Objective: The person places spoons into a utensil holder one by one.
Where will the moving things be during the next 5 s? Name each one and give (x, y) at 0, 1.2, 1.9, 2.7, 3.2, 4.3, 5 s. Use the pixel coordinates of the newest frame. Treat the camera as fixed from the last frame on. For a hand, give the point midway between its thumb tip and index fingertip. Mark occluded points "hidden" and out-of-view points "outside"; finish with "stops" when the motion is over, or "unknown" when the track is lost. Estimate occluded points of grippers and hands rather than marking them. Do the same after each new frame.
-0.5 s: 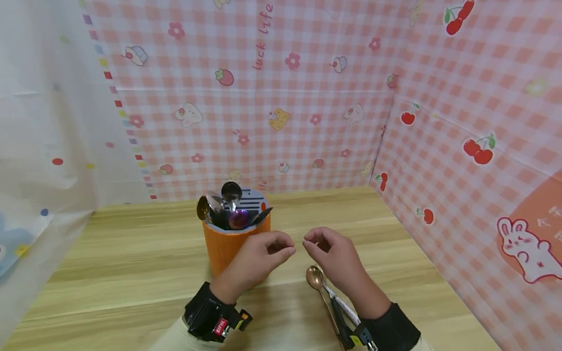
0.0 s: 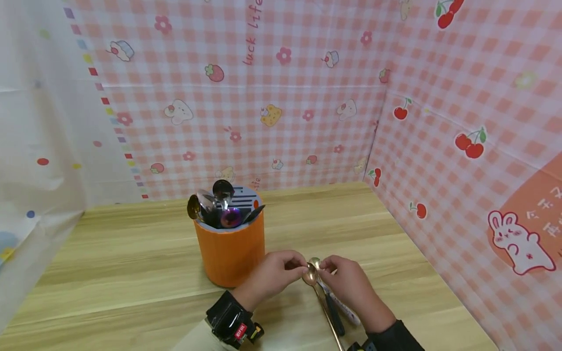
silver spoon with white patterned handle: (337, 300) (321, 284) (324, 281) (313, 267) (297, 239) (224, 189) (217, 203)
left hand: (305, 265) (318, 293) (321, 295) (313, 279) (297, 253) (221, 205) (216, 211)
right hand: (315, 267) (323, 290) (319, 277) (309, 253) (294, 226) (223, 182) (217, 197)

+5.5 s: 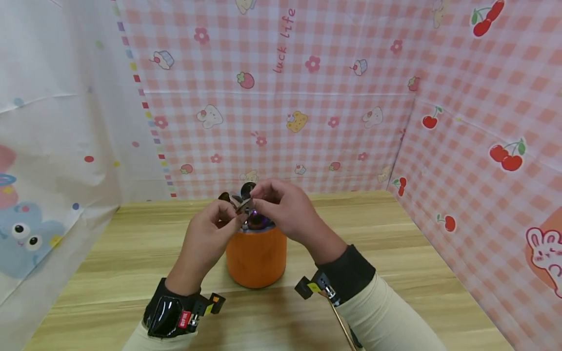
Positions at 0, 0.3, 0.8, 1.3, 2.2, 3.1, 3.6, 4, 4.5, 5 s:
gold spoon with dark handle: (353, 335) (353, 335) (353, 335) (353, 335) (354, 303) (346, 290) (341, 283) (335, 271) (325, 253) (307, 215)
left hand: (240, 217) (235, 217) (241, 228) (286, 249) (337, 303) (339, 307) (336, 305) (332, 293) (319, 258) (303, 227)
right hand: (251, 199) (264, 203) (305, 225) (324, 258) (337, 287) (331, 277) (328, 268) (326, 257) (318, 239) (302, 203)

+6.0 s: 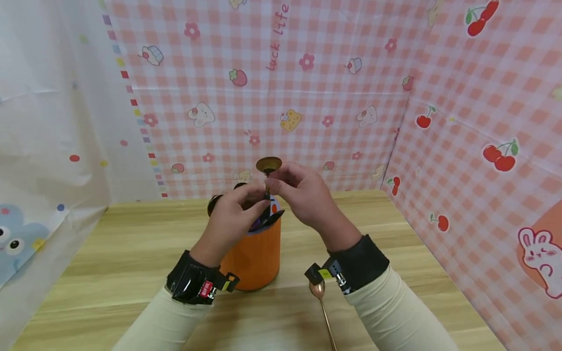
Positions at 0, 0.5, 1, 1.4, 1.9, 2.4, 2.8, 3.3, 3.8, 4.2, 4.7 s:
gold spoon with dark handle: (268, 189) (264, 197) (249, 203) (237, 208) (221, 215) stops
long copper spoon: (326, 314) (326, 314) (326, 314) (326, 314) (326, 314) (326, 314) (331, 318) (329, 318) (330, 316) (325, 308) (321, 290)
left hand: (270, 196) (263, 198) (262, 197) (263, 198) (288, 227) (313, 275) (321, 296) (323, 308) stops
right hand: (267, 181) (266, 187) (269, 189) (279, 198) (302, 241) (317, 281) (326, 298) (329, 301) (327, 302) (319, 291) (318, 269)

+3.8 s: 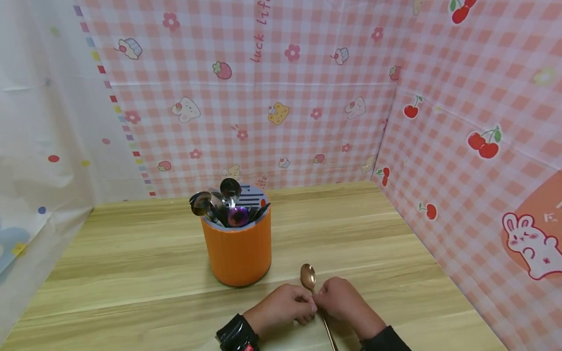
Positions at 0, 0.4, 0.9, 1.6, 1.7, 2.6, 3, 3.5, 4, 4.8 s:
long copper spoon: (321, 309) (316, 302) (312, 284) (294, 251) (290, 247) (227, 170) (223, 188) (220, 202) (224, 203) (224, 203)
left hand: (313, 305) (315, 305) (313, 305) (297, 275) (294, 271) (225, 202) (217, 201) (218, 204) (216, 211) (204, 231)
right hand: (319, 295) (311, 285) (309, 263) (291, 232) (288, 228) (228, 164) (220, 177) (220, 191) (246, 189) (268, 224)

